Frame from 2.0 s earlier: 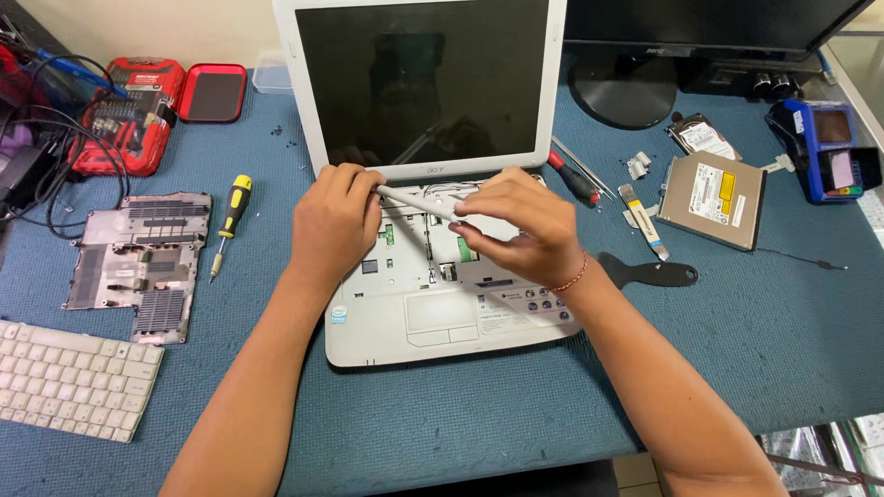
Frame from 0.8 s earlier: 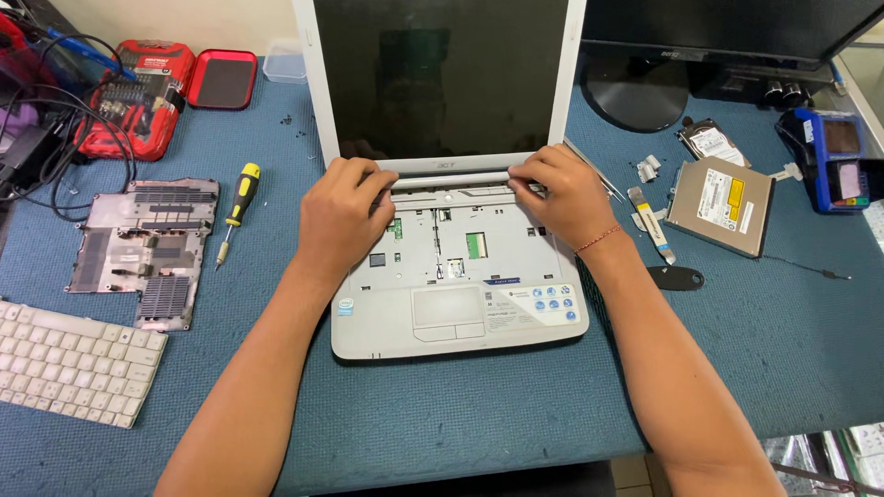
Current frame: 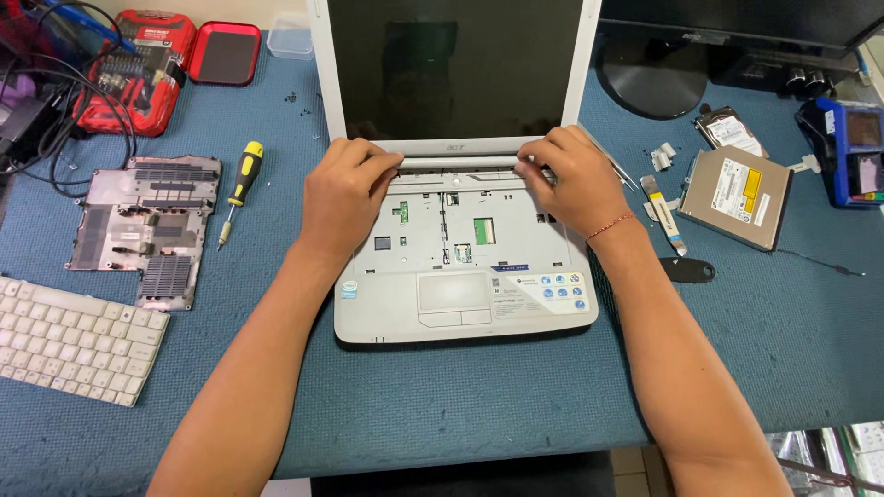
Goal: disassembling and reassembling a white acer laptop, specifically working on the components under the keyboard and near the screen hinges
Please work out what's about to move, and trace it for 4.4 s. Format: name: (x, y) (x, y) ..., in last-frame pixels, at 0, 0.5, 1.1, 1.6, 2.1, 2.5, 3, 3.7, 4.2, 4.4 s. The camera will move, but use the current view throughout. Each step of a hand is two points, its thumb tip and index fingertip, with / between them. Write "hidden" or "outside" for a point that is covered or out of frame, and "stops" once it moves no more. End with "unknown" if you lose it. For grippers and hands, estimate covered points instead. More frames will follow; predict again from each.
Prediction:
silver-white plastic hinge cover strip: (460, 162) (453, 162) (450, 162) (447, 160) (447, 161) (447, 162) (465, 134) (452, 159) stops
left hand: (389, 167)/(398, 162) (394, 162)/(396, 167) (371, 166)/(399, 156) (386, 157)/(358, 128) (389, 158)/(358, 131) (372, 151)/(359, 140) (359, 141)/(359, 138) (361, 151)/(358, 143) (383, 154)/(359, 136) (385, 157)/(358, 138)
right hand: (524, 166)/(520, 158) (509, 166)/(506, 159) (520, 157)/(498, 160) (523, 159)/(498, 161) (507, 159)/(495, 156) (510, 156)/(497, 154) (543, 139)/(518, 123) (535, 160)/(500, 145) (528, 159)/(490, 149) (528, 155)/(491, 150)

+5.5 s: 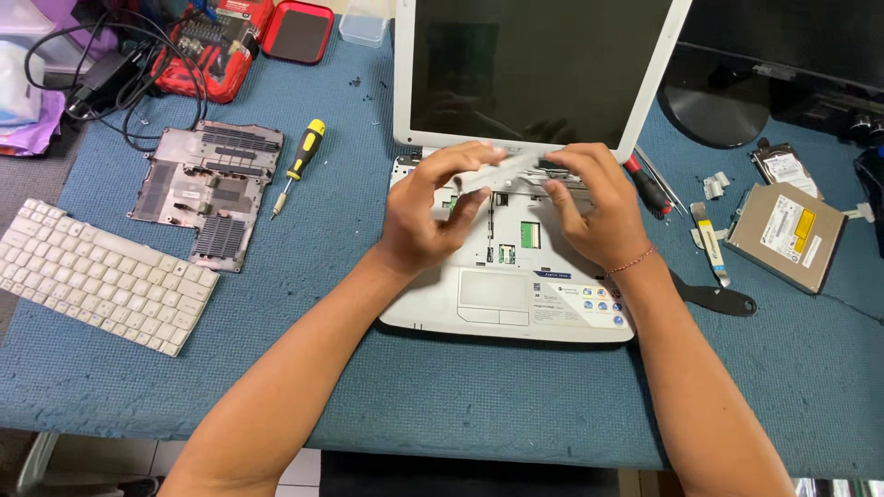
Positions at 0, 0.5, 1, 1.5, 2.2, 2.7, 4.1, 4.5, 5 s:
silver-white plastic hinge cover strip: (500, 170) (450, 178) (521, 158) (511, 155) (508, 163) (505, 160) (507, 159) stops
left hand: (498, 190)/(484, 166) (501, 190)/(512, 163) (475, 159)/(462, 114) (426, 144)/(443, 119) (424, 150)/(445, 119) (449, 149)/(420, 113) (451, 148)/(413, 116) (454, 151)/(417, 111) (448, 167)/(426, 114)
right hand: (548, 177)/(546, 152) (551, 179)/(533, 167) (580, 161)/(567, 155) (569, 159)/(567, 148) (582, 170)/(561, 168) (571, 162)/(559, 163) (566, 171)/(584, 132) (564, 173)/(583, 128) (565, 177)/(583, 135)

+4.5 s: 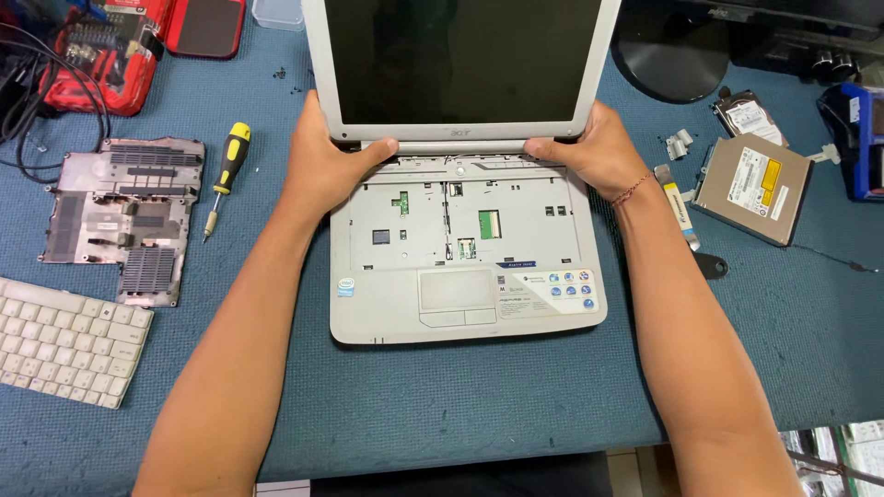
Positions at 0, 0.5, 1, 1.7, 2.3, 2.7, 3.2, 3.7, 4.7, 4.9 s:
silver-white plastic hinge cover strip: (459, 146) (461, 149) (461, 147) (459, 147) (464, 145) (466, 144) (470, 142) (487, 119) (508, 149) (509, 145)
left hand: (395, 143)/(348, 102) (393, 161)/(361, 104) (403, 146)/(361, 100) (395, 157)/(307, 66) (412, 142)/(408, 149) (416, 147)/(415, 142) (423, 141)/(419, 139) (452, 178)/(440, 157) (441, 192)/(385, 180) (437, 191)/(379, 178)
right hand: (520, 152)/(535, 100) (522, 156)/(536, 108) (520, 149)/(538, 118) (533, 145)/(537, 127) (521, 142)/(521, 143) (519, 146)/(520, 140) (527, 138)/(524, 133) (473, 165)/(489, 132) (479, 168)/(484, 149) (482, 162)/(485, 144)

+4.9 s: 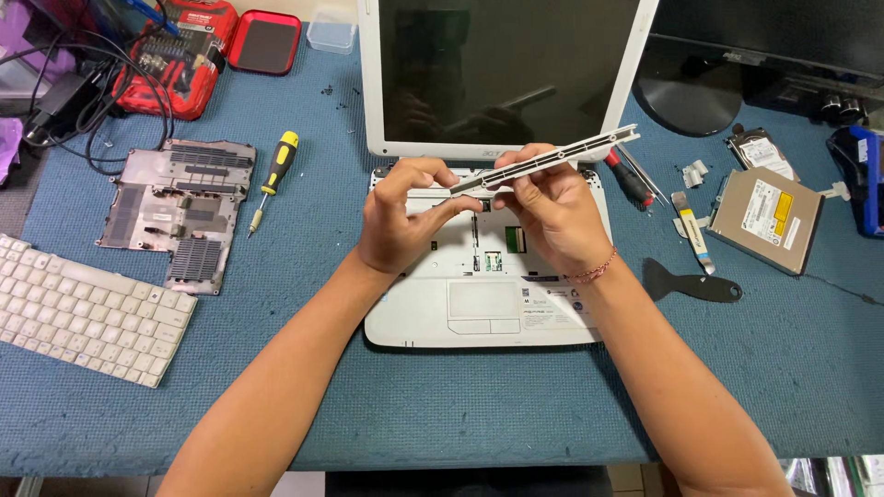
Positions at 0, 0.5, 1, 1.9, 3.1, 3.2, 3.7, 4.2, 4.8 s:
silver-white plastic hinge cover strip: (544, 162) (556, 149) (501, 123) (487, 169) (482, 163) (482, 162) (486, 163) stops
left hand: (476, 199)/(429, 182) (479, 193)/(480, 188) (429, 143)/(442, 148) (394, 137)/(403, 125) (436, 166)/(447, 165) (439, 163)/(448, 164) (434, 166)/(444, 165) (438, 168)/(444, 161) (442, 169)/(445, 156)
right hand: (516, 177)/(519, 161) (505, 176)/(507, 159) (519, 144)/(511, 124) (516, 166)/(512, 167) (520, 160)/(512, 172) (519, 160)/(508, 171) (535, 169)/(527, 157) (542, 166)/(542, 167) (538, 157)/(537, 160)

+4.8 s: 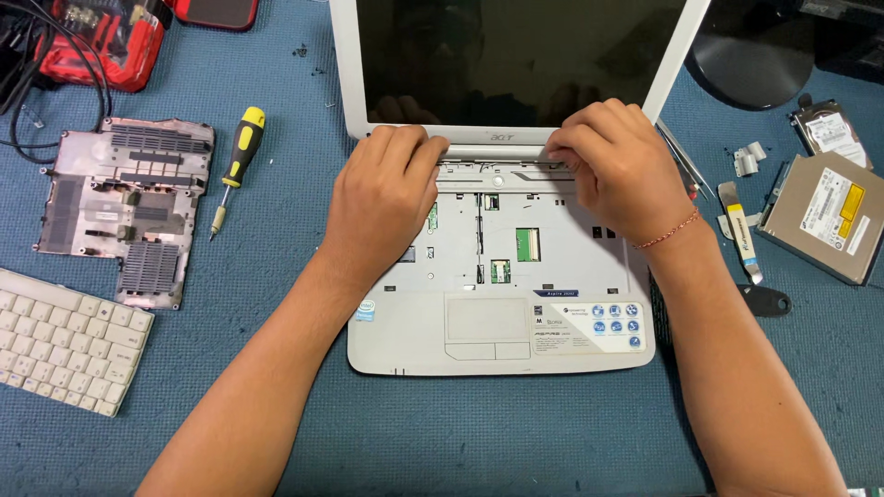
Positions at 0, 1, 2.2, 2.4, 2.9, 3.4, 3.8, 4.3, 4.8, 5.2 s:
silver-white plastic hinge cover strip: (496, 152) (499, 140) (500, 141) (501, 142) (502, 144) (503, 142) (509, 138) (509, 141) (515, 141) (518, 139)
left hand: (435, 160)/(439, 144) (431, 159)/(435, 143) (417, 149)/(420, 139) (418, 150)/(420, 139) (415, 150)/(418, 141) (412, 151)/(412, 132) (412, 149)/(411, 130) (410, 149)/(411, 128) (445, 176)/(417, 121) (449, 172)/(419, 124)
right hand: (555, 143)/(554, 147) (567, 128)/(565, 135) (589, 113)/(583, 116) (591, 112)/(582, 119) (598, 111)/(582, 126) (603, 107)/(583, 123) (599, 150)/(593, 112) (587, 165)/(593, 117) (601, 132)/(608, 103) (606, 119)/(610, 98)

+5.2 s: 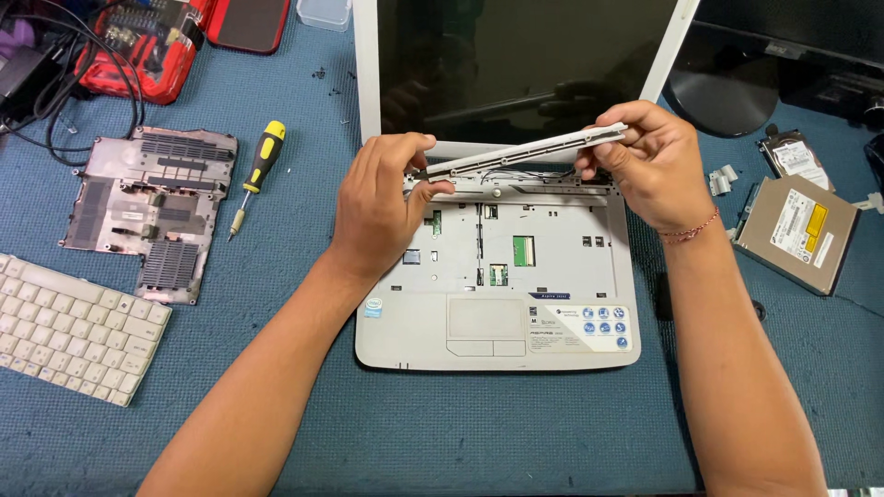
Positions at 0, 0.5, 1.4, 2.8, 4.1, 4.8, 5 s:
silver-white plastic hinge cover strip: (518, 155) (515, 154) (510, 148) (504, 155) (498, 157) (498, 166) (498, 166)
left hand: (457, 181)/(433, 137) (454, 176)/(434, 139) (429, 160)/(425, 128) (424, 156)/(423, 129) (414, 153)/(431, 145) (421, 163)/(432, 157) (425, 166)/(436, 153)
right hand: (596, 140)/(599, 122) (590, 142)/(595, 123) (583, 149)/(588, 128) (568, 174)/(579, 144) (559, 166)/(558, 153) (548, 174)/(547, 166) (554, 172)/(553, 167)

